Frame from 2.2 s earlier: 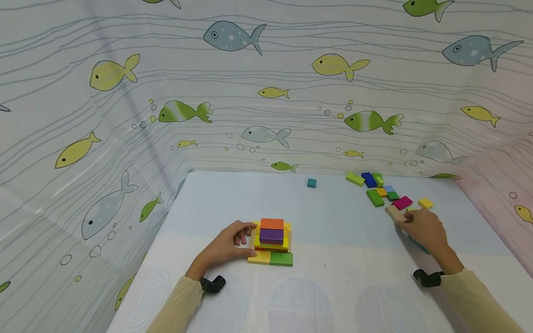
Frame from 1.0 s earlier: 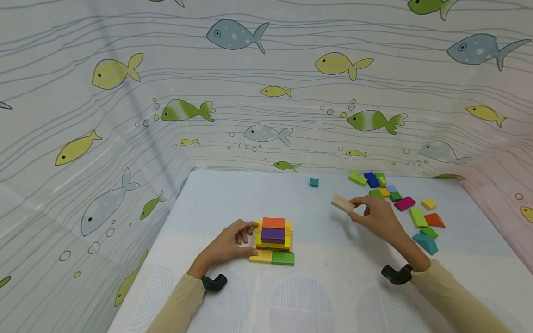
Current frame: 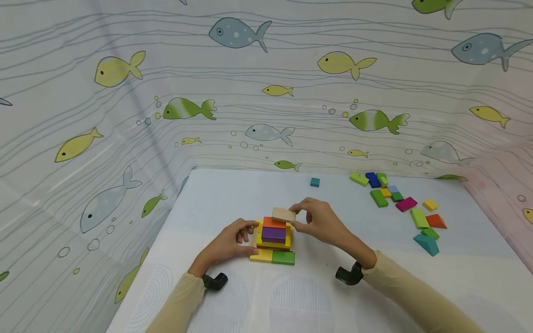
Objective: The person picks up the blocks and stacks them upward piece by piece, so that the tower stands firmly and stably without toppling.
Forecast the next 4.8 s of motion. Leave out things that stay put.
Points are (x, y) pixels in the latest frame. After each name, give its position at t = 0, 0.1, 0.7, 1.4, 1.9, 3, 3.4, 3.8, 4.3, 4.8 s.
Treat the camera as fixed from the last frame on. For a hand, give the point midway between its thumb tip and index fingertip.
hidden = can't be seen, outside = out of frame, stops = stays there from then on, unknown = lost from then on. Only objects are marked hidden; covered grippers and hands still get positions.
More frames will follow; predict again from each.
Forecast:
green rectangular block: (379, 198) (379, 198) (379, 198) (379, 198) (377, 196) (360, 196) (341, 199) (323, 205) (296, 218) (276, 229)
right hand: (286, 220) (281, 221) (277, 224) (335, 200) (374, 200) (362, 202) (343, 205) (326, 212) (299, 224) (279, 235)

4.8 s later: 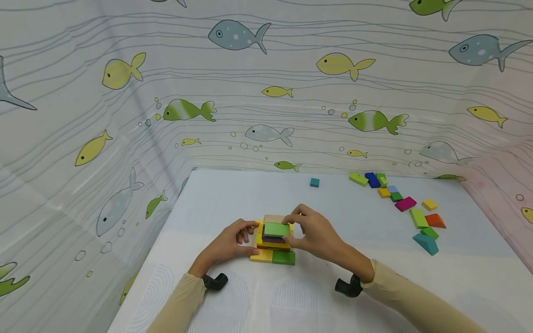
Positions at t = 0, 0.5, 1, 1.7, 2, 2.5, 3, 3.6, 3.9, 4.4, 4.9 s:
lime green rectangular block: (419, 217) (419, 217) (419, 217) (419, 217) (417, 215) (418, 218) (399, 203) (352, 197) (334, 197) (305, 205) (282, 214)
right hand: (279, 235) (276, 236) (303, 216) (397, 209) (416, 218) (423, 227) (401, 211) (354, 203) (335, 202) (305, 210) (281, 219)

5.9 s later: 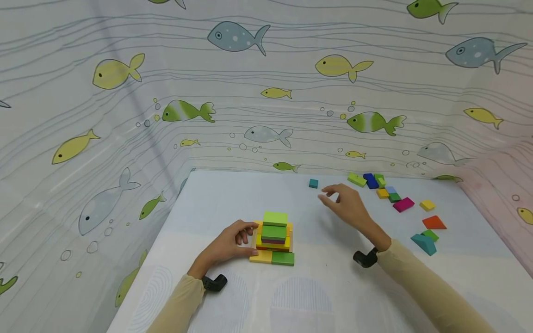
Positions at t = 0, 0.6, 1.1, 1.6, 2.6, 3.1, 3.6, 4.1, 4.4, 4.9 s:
magenta rectangular block: (403, 204) (404, 203) (405, 202) (405, 205) (401, 197) (369, 195) (338, 198) (307, 211) (292, 220) (277, 229)
right hand: (317, 196) (389, 200) (396, 204) (397, 210) (402, 205) (370, 203) (341, 205) (311, 217) (296, 227) (281, 235)

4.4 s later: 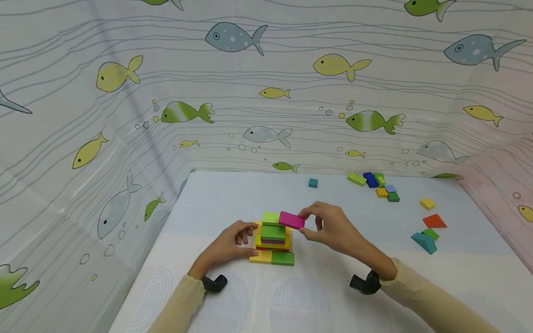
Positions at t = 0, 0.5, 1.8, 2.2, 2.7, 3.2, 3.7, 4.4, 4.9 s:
magenta rectangular block: (291, 220) (276, 229) stops
small dark green square block: (393, 197) (393, 197) (393, 197) (393, 195) (394, 197) (392, 196) (368, 191) (315, 197) (280, 209)
right hand: (295, 227) (280, 235) (352, 194) (385, 196) (389, 201) (391, 200) (368, 194) (314, 201) (278, 213)

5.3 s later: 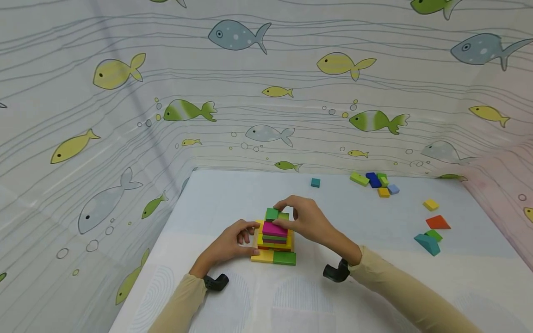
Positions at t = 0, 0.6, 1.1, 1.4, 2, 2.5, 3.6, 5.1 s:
small teal square block: (316, 182) (316, 182) (316, 182) (316, 182) (314, 182) (312, 184) (285, 212) (283, 215)
right hand: (269, 218) (295, 191) (319, 181) (320, 186) (313, 185) (311, 188) (284, 217) (379, 193)

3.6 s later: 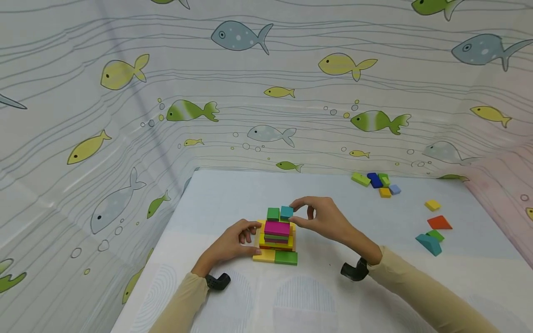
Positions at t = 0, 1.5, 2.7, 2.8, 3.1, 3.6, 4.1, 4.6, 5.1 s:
small orange-yellow square block: (385, 192) (384, 192) (361, 190) (358, 190) (341, 193) (308, 208) (280, 222) (272, 225) (271, 225)
right hand: (286, 216) (380, 193) (360, 193) (356, 193) (340, 196) (306, 212) (277, 227) (269, 230) (294, 210)

